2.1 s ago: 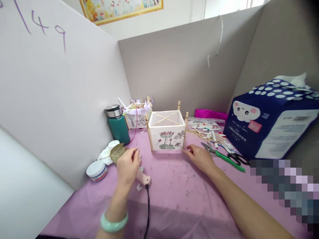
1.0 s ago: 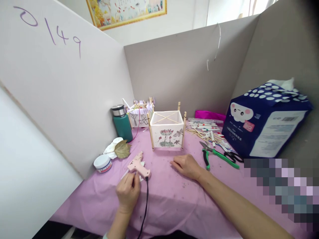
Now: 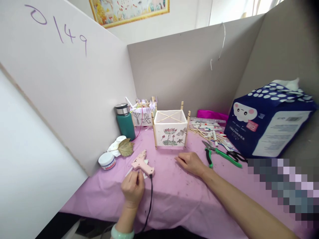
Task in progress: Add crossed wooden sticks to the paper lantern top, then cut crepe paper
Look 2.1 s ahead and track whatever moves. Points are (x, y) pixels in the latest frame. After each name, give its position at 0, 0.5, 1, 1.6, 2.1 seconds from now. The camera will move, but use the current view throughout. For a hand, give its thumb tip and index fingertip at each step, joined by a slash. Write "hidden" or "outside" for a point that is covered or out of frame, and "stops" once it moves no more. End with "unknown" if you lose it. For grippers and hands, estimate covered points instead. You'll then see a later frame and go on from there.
pink hot glue gun: (142, 164) (142, 164) (142, 164) (140, 164) (138, 158)
left hand: (140, 172)/(141, 179) (137, 172)/(138, 179) (130, 172)/(129, 169) (130, 172)/(129, 172) (128, 163)/(127, 163)
right hand: (177, 158)/(181, 163) (177, 158)/(182, 164) (173, 156)/(177, 163) (146, 175)/(153, 171) (142, 166)/(147, 163)

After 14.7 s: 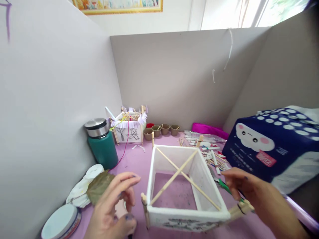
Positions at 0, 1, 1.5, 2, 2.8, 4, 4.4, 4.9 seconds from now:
white paper lantern with wooden sticks: (182, 189) (169, 153) (165, 151) (159, 148) (159, 148) (168, 153) (165, 150) (167, 149)
left hand: (134, 205)/(135, 182) (151, 153)/(147, 144) (148, 161)/(148, 160) (144, 160)/(142, 161) (148, 167)/(145, 170) (143, 149)/(146, 148) (145, 155)/(147, 157) (149, 163)/(148, 166)
right hand: (241, 178)/(221, 174) (191, 155)/(189, 144) (186, 170)/(185, 173) (181, 174)/(181, 176) (181, 177)/(179, 179) (190, 162)/(187, 159) (183, 173)/(182, 175) (185, 173)/(184, 176)

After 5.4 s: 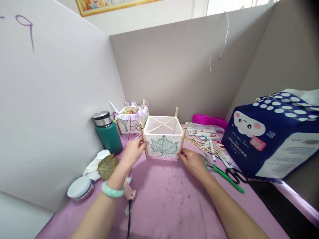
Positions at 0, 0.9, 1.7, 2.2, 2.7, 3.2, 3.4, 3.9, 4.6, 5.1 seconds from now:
left hand: (147, 143)/(146, 146) (147, 131)/(146, 134) (149, 129)/(150, 126) (155, 131)/(153, 132) (153, 132)/(152, 133) (155, 125)/(154, 128) (146, 116)/(144, 119) (146, 122)/(145, 124) (153, 123)/(153, 122) (152, 124)/(153, 122)
right hand: (179, 154)/(180, 157) (179, 134)/(181, 135) (182, 149)/(182, 150) (183, 149)/(183, 150) (183, 149)/(183, 150) (186, 149)/(184, 147) (187, 149)/(185, 148) (191, 144)/(189, 141) (165, 123)/(170, 126) (166, 124)/(169, 129)

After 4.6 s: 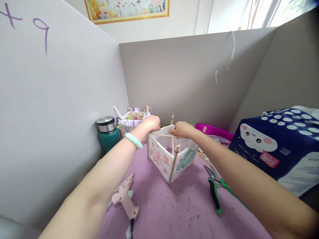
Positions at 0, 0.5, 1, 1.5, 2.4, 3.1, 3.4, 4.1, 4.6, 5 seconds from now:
white paper lantern with wooden sticks: (171, 152) (171, 152) (172, 151) (173, 148) (168, 145) (171, 146) (172, 147) (172, 150) stops
left hand: (159, 131)/(159, 130) (158, 132)/(159, 129) (153, 119)/(151, 125) (151, 133)/(151, 131) (148, 149)/(149, 150) (151, 158)/(151, 161) (155, 165)/(156, 167) (150, 136)/(152, 135) (146, 139)/(146, 139) (160, 126)/(158, 127)
right hand: (171, 131)/(176, 135) (172, 132)/(175, 138) (192, 133)/(191, 137) (196, 144)/(193, 143) (183, 165)/(184, 169) (186, 167)/(186, 169) (189, 164)/(187, 166) (191, 159)/(188, 161) (197, 157)/(192, 157) (183, 171)/(186, 170)

